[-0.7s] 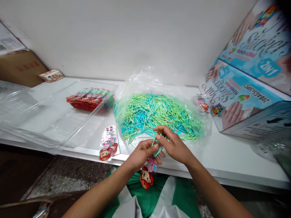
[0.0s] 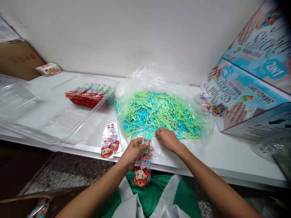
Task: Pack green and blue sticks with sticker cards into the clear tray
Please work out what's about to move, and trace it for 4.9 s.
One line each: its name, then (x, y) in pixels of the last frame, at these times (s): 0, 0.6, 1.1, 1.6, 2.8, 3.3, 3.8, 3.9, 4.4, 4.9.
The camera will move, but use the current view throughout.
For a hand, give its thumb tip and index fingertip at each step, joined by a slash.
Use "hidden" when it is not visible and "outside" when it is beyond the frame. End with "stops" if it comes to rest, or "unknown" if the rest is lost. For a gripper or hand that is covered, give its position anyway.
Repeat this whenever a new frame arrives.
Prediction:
clear pouch with red-haired girl print: (143, 167) (144, 162) (145, 160) (144, 150) (72, 82) (80, 92) hidden hidden hidden hidden
clear pouch with red-haired girl print: (109, 142) (109, 142) (109, 142) (109, 142) (109, 142) (109, 142) (109, 142) (109, 142) (105, 141) (120, 142)
bunch of green and blue sticks: (147, 139) (150, 137) (151, 139) (146, 137) (75, 74) (85, 86) hidden hidden hidden hidden
left hand: (152, 142)/(149, 143) (157, 141)/(153, 142) (158, 141)/(153, 142) (151, 135)/(149, 133) (78, 77)/(65, 73) (85, 92)/(83, 89) (104, 102)/(104, 103) (111, 122)/(107, 122) (106, 128)/(102, 130) (121, 122)/(118, 123)
right hand: (157, 135)/(157, 137) (161, 124)/(160, 121) (161, 123)/(160, 120) (153, 132)/(151, 135) (156, 122)/(155, 124) (153, 123)/(152, 124) (150, 125)/(149, 127) (150, 126)/(148, 129) (162, 134)/(160, 135) (157, 129)/(157, 127)

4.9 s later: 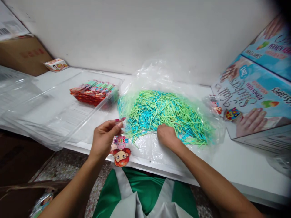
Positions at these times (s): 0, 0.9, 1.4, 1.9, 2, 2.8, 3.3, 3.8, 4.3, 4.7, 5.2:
clear pouch with red-haired girl print: (121, 147) (139, 150) (140, 150) (140, 150) (140, 150) (141, 151) (144, 152) (149, 152) (149, 151) (151, 152) (153, 141)
bunch of green and blue sticks: hidden hidden (181, 121) (178, 124) (175, 126) (164, 139) (163, 143) (167, 138) (171, 135) (171, 134) (166, 138)
left hand: (123, 126)/(120, 126) (143, 129)/(140, 129) (144, 129)/(141, 129) (144, 129)/(140, 130) (144, 129)/(140, 130) (144, 130)/(141, 130) (148, 131)/(144, 131) (160, 137)/(159, 137) (160, 140)/(155, 142) (163, 143)/(163, 144) (160, 142)/(159, 144)
right hand: (161, 132)/(161, 130) (177, 125)/(176, 124) (175, 120)/(177, 122) (175, 118)/(174, 124) (173, 121)/(171, 127) (160, 138)/(158, 136) (159, 140)/(157, 141) (161, 136)/(159, 138) (164, 136)/(158, 132) (162, 135)/(160, 141) (170, 145)/(159, 128)

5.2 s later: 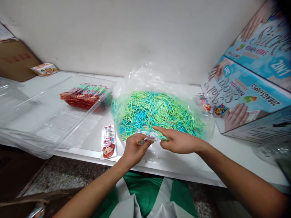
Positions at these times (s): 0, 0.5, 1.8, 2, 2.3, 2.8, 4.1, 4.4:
clear pouch with red-haired girl print: (146, 140) (146, 142) (144, 167) (144, 165) (142, 164) (147, 163) (145, 165) (145, 165)
bunch of green and blue sticks: (159, 137) (156, 138) (154, 139) (151, 130) (152, 132) (152, 132) (153, 137) (154, 137)
left hand: (153, 141)/(152, 143) (151, 142)/(151, 141) (164, 147)/(161, 155) (156, 139)/(158, 146) (155, 139)/(156, 142) (155, 136)/(157, 138) (155, 139)/(158, 140) (156, 139)/(159, 139)
right hand: (163, 143)/(152, 127) (161, 147)/(147, 136) (147, 130)/(147, 130) (151, 121)/(151, 127) (155, 134)/(157, 136) (158, 134)/(154, 129) (157, 133)/(155, 132) (155, 132)/(153, 131)

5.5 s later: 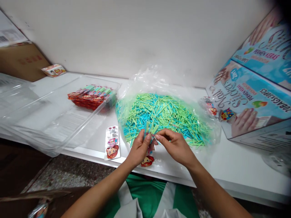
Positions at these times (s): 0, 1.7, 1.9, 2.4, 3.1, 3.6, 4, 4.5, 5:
clear pouch with red-haired girl print: (148, 152) (74, 87) (78, 93) (80, 93) hidden hidden hidden hidden hidden
clear pouch with red-haired girl print: (112, 143) (112, 143) (112, 143) (112, 143) (112, 143) (109, 142) (141, 161) (149, 157) (146, 157)
bunch of green and blue sticks: (151, 131) (78, 80) (83, 88) (83, 87) hidden hidden hidden hidden hidden
left hand: (151, 135)/(152, 139) (78, 85)/(72, 78) (80, 86)/(77, 80) (84, 89)/(81, 85) (112, 134)/(105, 135) (108, 133)/(102, 129) (142, 146)/(141, 142) (154, 141)/(149, 144) (150, 139)/(147, 142)
right hand: (157, 136)/(156, 141) (155, 120)/(155, 121) (155, 120)/(155, 121) (154, 120)/(154, 121) (159, 128)/(158, 129) (160, 136)/(158, 136) (141, 153)/(141, 158) (173, 138)/(176, 136) (176, 128)/(179, 130)

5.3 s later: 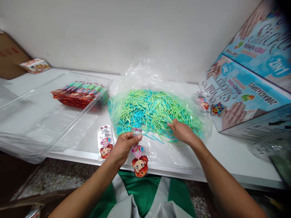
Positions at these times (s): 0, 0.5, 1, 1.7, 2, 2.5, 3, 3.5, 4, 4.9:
clear pouch with red-haired girl print: (139, 155) (134, 151) (133, 152) (138, 153) (141, 152) (144, 143) (149, 141) (141, 167) (140, 164) (145, 164)
bunch of green and blue sticks: (172, 125) (160, 133) (158, 138) (160, 138) (159, 130) (153, 138) (156, 137) (155, 137) (148, 133) (150, 134)
left hand: (143, 137)/(139, 141) (137, 134)/(135, 135) (136, 134)/(135, 135) (142, 137)/(140, 137) (148, 140)/(146, 139) (149, 143)/(148, 142) (153, 143)/(154, 142) (160, 146)/(161, 152) (151, 137)/(152, 141) (153, 137)/(152, 143)
right hand: (169, 124)/(172, 126) (158, 134)/(155, 136) (155, 139)/(153, 141) (158, 138)/(155, 137) (158, 135)/(155, 132) (161, 147)/(150, 129) (163, 142)/(147, 122) (148, 130)/(144, 120) (154, 131)/(150, 132) (153, 134)/(152, 133)

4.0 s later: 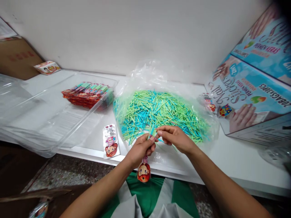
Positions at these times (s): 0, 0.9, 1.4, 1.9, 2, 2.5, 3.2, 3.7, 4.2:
clear pouch with red-haired girl print: (145, 163) (150, 163) (151, 163) (151, 163) (152, 163) (152, 165) (150, 155) (148, 147) (146, 141)
bunch of green and blue sticks: (153, 133) (155, 133) (156, 136) (156, 137) (157, 136) (158, 138) (154, 132) (147, 136) (147, 136)
left hand: (156, 137)/(157, 141) (158, 137)/(157, 143) (158, 137)/(156, 143) (158, 137)/(157, 143) (159, 137)/(157, 143) (160, 139)/(160, 143) (156, 136)/(155, 141) (155, 142)/(150, 130) (153, 143)/(151, 133)
right hand: (159, 131)/(155, 132) (158, 134)/(157, 133) (160, 134)/(159, 131) (160, 135)/(159, 135) (160, 134)/(159, 132) (159, 133)/(160, 135) (158, 137)/(159, 137) (158, 136)/(157, 120) (160, 132)/(161, 116)

